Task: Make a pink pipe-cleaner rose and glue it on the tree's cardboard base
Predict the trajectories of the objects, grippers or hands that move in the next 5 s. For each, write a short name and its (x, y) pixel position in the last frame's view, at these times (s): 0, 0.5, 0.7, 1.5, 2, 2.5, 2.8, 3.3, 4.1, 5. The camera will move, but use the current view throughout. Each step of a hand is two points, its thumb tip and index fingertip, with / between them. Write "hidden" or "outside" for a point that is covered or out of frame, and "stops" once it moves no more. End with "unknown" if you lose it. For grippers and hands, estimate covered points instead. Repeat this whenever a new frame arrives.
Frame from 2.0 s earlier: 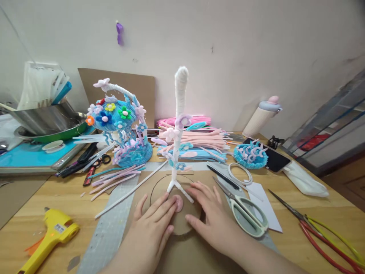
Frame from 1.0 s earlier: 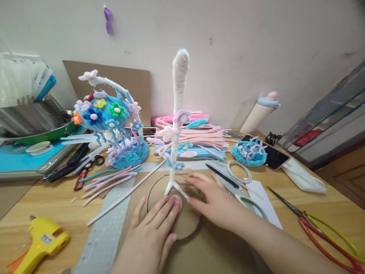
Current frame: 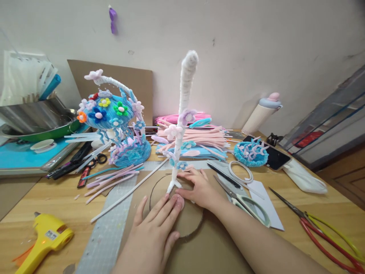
long translucent glue stick: (250, 187) (250, 187) (250, 187) hidden hidden (230, 186) (210, 211) (208, 204) (208, 197) outside
left hand: (173, 227)/(185, 202) (167, 224)/(185, 203) (165, 225)/(185, 203) (168, 222)/(185, 203) (168, 221)/(186, 202) (171, 225)/(185, 201) (174, 226)/(185, 201) (172, 225)/(183, 199) (170, 224)/(184, 198) (163, 216)/(183, 204)
right hand: (176, 191)/(175, 177) (189, 216)/(183, 191) (188, 239)/(180, 210) (228, 199)/(225, 203) (232, 175)/(229, 175) (219, 178)/(211, 171) (197, 197)/(189, 184) (199, 195)/(191, 190) (197, 188)/(189, 179) (185, 239)/(195, 239)

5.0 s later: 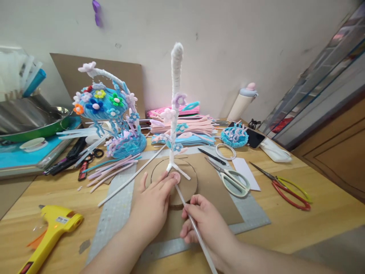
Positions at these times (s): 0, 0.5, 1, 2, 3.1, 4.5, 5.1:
white pipe-cleaner tree on a round cardboard base: (172, 137) (173, 139) (172, 140) (172, 138) (180, 140) (184, 144) (185, 145)
pink pipe-cleaner rose: (176, 177) (175, 179) (175, 179) (175, 176) (170, 185) hidden (162, 189)
long translucent glue stick: (194, 227) (190, 234) (188, 236) (204, 159) (197, 169) (198, 161) (197, 159)
left hand: (164, 191)/(180, 179) (163, 194)/(181, 182) (164, 195)/(181, 181) (172, 193)/(183, 175) (172, 197)/(178, 185) (158, 199)/(173, 192) (159, 206)/(173, 194)
right hand: (184, 204)/(192, 204) (181, 207)/(177, 210) (180, 208)/(177, 208) (196, 159)/(195, 163) (190, 172)/(189, 176) (184, 175)/(187, 180) (184, 174)/(186, 180)

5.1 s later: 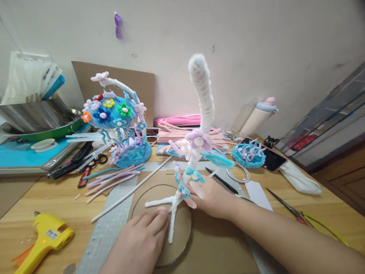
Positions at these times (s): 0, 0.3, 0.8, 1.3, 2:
left hand: (157, 233)/(174, 219) (154, 232)/(173, 218) (155, 233)/(171, 219) (152, 236)/(170, 220) (150, 237)/(172, 218)

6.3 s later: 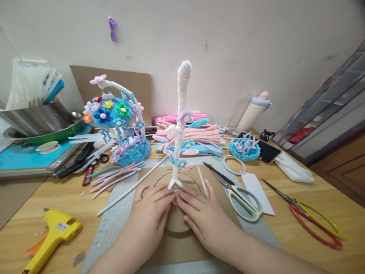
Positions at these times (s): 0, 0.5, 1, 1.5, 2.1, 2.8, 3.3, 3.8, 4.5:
left hand: (166, 203)/(180, 197) (161, 215)/(181, 199) (176, 215)/(187, 193) (175, 215)/(188, 194) (176, 214)/(186, 192) (174, 216)/(186, 194) (174, 217)/(186, 194) (173, 211)/(165, 182) (162, 194)/(149, 173)
right hand: (186, 214)/(173, 199) (190, 215)/(175, 198) (198, 198)/(188, 185) (195, 210)/(194, 179) (261, 168)/(259, 171) (301, 150)/(288, 153) unknown

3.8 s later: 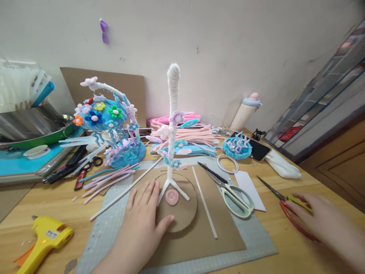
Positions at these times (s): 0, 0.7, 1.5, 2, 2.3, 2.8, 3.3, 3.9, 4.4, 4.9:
pale green scissors: (228, 187) (230, 188) (232, 190) (214, 220) (203, 217) (200, 215) stops
left hand: (167, 212)/(160, 183) (156, 196)/(143, 175) (158, 202)/(174, 196) (160, 206)/(179, 203) (159, 206)/(179, 202) (159, 208)/(180, 202) (159, 207)/(180, 202) (156, 212)/(181, 204) stops

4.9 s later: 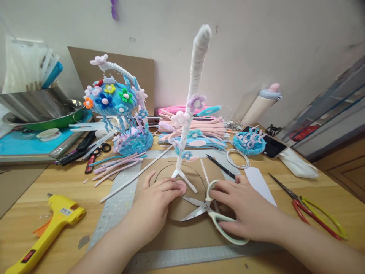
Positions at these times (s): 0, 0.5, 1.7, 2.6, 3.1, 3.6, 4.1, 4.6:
pale green scissors: (206, 206) (206, 206) (201, 172) (200, 170) (201, 168) stops
left hand: (164, 200)/(190, 194) (166, 197)/(190, 192) (171, 196)/(190, 191) (175, 196)/(193, 184) (176, 193)/(191, 184) (178, 201)/(191, 187) (180, 199)/(191, 186) (183, 194)/(189, 183)
right hand: (221, 218)/(215, 205) (222, 219)/(215, 204) (209, 180)/(206, 171) (211, 181)/(210, 170) (210, 180)/(210, 169) (211, 182)/(209, 170) (211, 181)/(210, 170) (211, 180)/(212, 170)

